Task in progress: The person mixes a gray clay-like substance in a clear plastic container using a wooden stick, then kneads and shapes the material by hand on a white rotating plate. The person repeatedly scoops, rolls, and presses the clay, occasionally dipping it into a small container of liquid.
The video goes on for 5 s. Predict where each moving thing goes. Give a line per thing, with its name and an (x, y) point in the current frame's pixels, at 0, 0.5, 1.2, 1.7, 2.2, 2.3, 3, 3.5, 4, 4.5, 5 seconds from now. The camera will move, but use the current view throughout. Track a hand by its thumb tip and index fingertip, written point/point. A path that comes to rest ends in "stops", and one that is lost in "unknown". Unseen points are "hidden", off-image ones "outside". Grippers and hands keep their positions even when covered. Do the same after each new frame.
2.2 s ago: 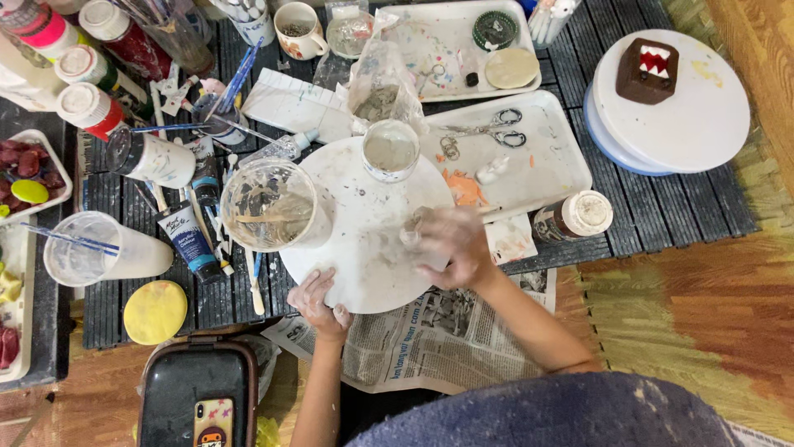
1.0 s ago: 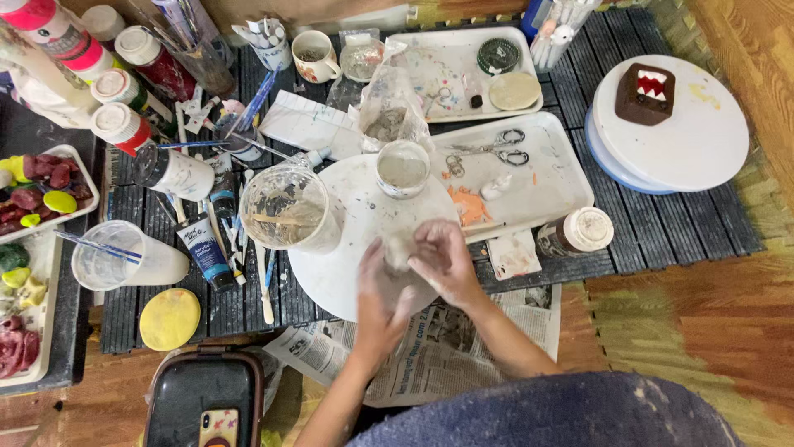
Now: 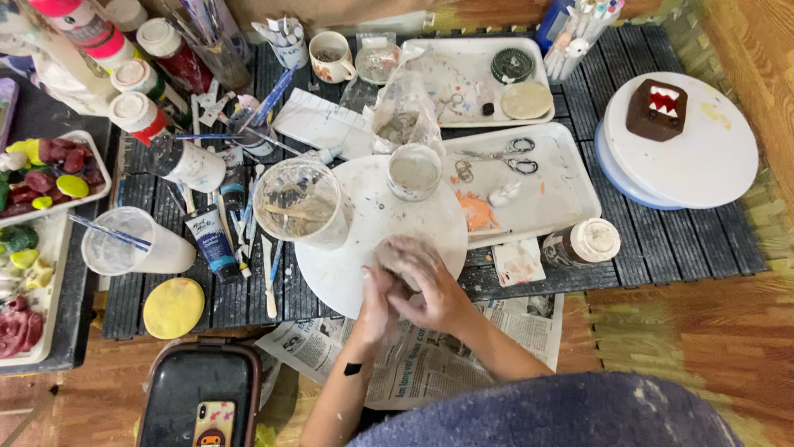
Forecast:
gray clay lump: (397, 268) (434, 251) (393, 257) (408, 251) (404, 274) (403, 271) (434, 268) (467, 260) (383, 283) (419, 252) (444, 244)
left hand: (363, 266)/(393, 237) (404, 301)/(384, 246) (394, 263)/(374, 235) (405, 273)/(390, 234) (409, 281)/(398, 261) (405, 280)/(398, 259) (406, 305)/(416, 260) (400, 285)/(407, 256) (370, 254)/(378, 255) (390, 269)/(398, 238) (374, 272)/(379, 246)
right hand: (390, 300)/(393, 263) (419, 263)/(430, 230) (415, 266)/(406, 244) (415, 274)/(421, 234) (414, 279)/(413, 257) (414, 279)/(412, 253) (413, 281)/(425, 239) (428, 259)/(451, 245) (456, 268)/(443, 259) (425, 268)/(429, 239) (445, 235)/(439, 225)

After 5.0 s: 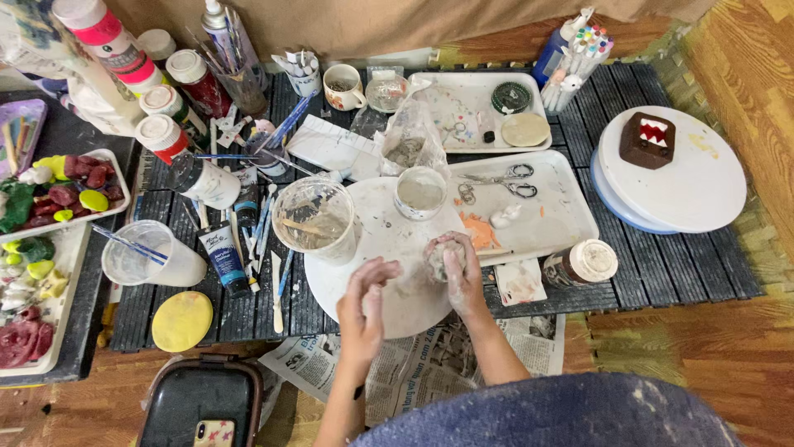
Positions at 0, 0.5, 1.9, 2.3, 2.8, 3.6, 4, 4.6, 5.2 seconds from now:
gray clay lump: (445, 260) (414, 266) (422, 272) (419, 273) (414, 257) (411, 266) (417, 262) (432, 262) (411, 274)
left hand: (378, 282)/(383, 257) (431, 297)/(406, 249) (412, 287)/(407, 257) (411, 282)/(407, 267) (394, 286)/(397, 251) (384, 276)/(399, 266) (393, 280)/(405, 269) (399, 282)/(400, 262) (425, 300)/(405, 256)
right hand: (446, 250)/(440, 241) (503, 259)/(461, 223) (429, 276)/(427, 257) (433, 275)/(426, 257) (405, 282)/(434, 234) (407, 289)/(420, 231) (411, 281)/(412, 237) (436, 268)/(429, 237) (422, 277)/(416, 243)

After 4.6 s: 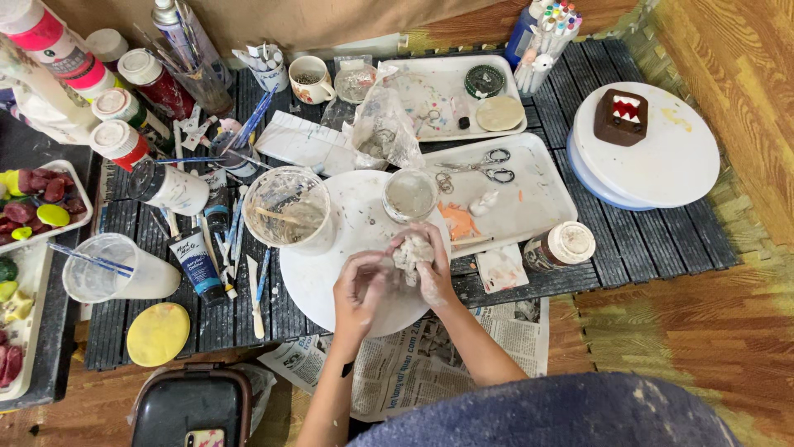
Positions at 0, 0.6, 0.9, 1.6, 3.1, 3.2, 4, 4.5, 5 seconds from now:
gray clay lump: (413, 253) (392, 267) (395, 262) (382, 265) (388, 262) (391, 267) (384, 274) (401, 252) (393, 278)
left hand: (381, 276)/(381, 256) (408, 293)/(385, 250) (403, 290)/(378, 245) (378, 272)/(369, 252) (377, 276)/(370, 260) (398, 294)/(377, 249) (397, 288)/(381, 264) (385, 277)/(381, 246) (368, 272)/(380, 269)
right hand: (418, 259)/(409, 228) (403, 269)/(397, 235) (404, 266)/(396, 229) (385, 272)/(388, 252) (396, 265)/(403, 248) (395, 271)/(396, 244) (385, 289)/(390, 256) (423, 270)/(411, 237) (378, 288)/(389, 263)

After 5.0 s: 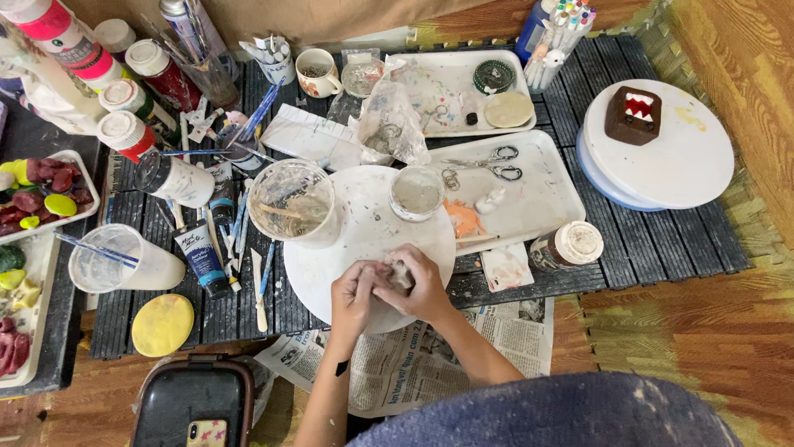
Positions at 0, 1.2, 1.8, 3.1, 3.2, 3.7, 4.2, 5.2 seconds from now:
gray clay lump: (396, 276) (412, 279) (407, 292) (342, 268) (355, 270) (382, 261) (374, 249) (385, 264)
left hand: (371, 269)/(383, 267) (424, 284)/(412, 263) (413, 279)/(407, 269) (313, 264)/(325, 250) (329, 269)/(344, 254) (347, 268)/(360, 258) stops
right hand: (380, 286)/(392, 261) (453, 272)/(428, 256) (432, 261)/(420, 273) (339, 268)/(344, 263) (350, 260)/(352, 253) (363, 256)/(375, 233) (355, 259)/(373, 248) (370, 269)/(389, 243)

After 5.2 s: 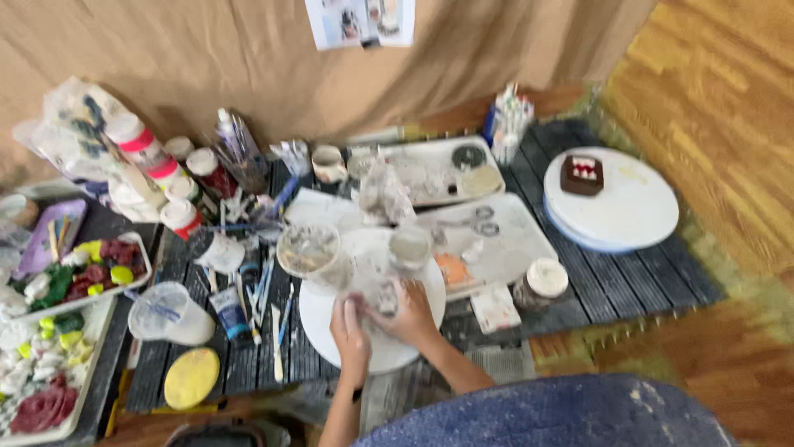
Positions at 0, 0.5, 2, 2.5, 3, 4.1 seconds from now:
gray clay lump: (383, 299) (374, 290) (389, 279) (399, 293) (388, 297) (376, 288)
left hand: (350, 301)/(362, 295) (359, 294)/(366, 291) (392, 270)/(383, 263) (401, 283)/(390, 261) (397, 307)/(383, 285) (367, 304)/(359, 283)
right hand: (372, 305)/(386, 281) (371, 292)/(376, 284) (395, 297)/(395, 284) (403, 290)/(399, 284) (408, 290)/(391, 278) (379, 291)/(383, 267)

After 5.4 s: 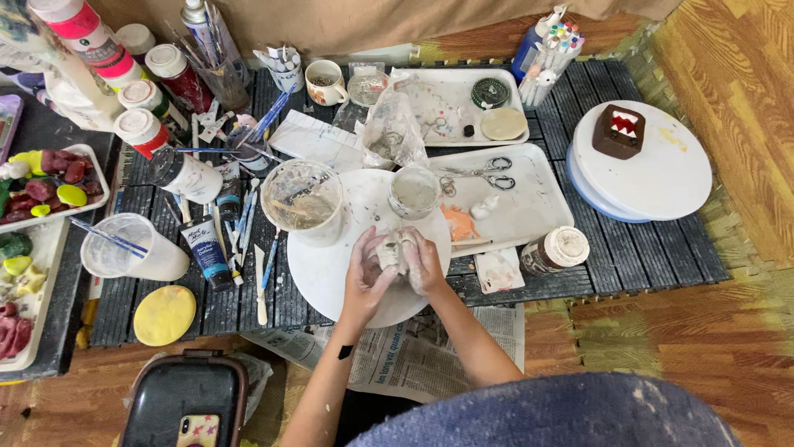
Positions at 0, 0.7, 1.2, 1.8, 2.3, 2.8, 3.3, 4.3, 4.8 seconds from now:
gray clay lump: (393, 252) (405, 245) (402, 259) (387, 257) (366, 259) (381, 272) (368, 267) (392, 242) (392, 242)
clear plastic container with wooden stick: (305, 201) (305, 201) (305, 201) (305, 201) (305, 201) (305, 201) (305, 201) (318, 182) (342, 228)
left hand: (392, 271)/(373, 234) (386, 275)/(388, 251) (358, 268)/(368, 245) (312, 294)/(341, 265) (298, 309)/(325, 262) (307, 302)/(328, 267) (336, 278)/(341, 269) (343, 237)/(281, 194) (357, 243)/(326, 192)
right hand: (405, 239)/(394, 230) (395, 246)/(401, 222) (391, 250)/(394, 251) (367, 262)/(360, 250) (346, 242)/(362, 251) (359, 269)/(370, 253) (354, 270)/(359, 254) (398, 267)/(398, 259) (414, 259)/(409, 252)

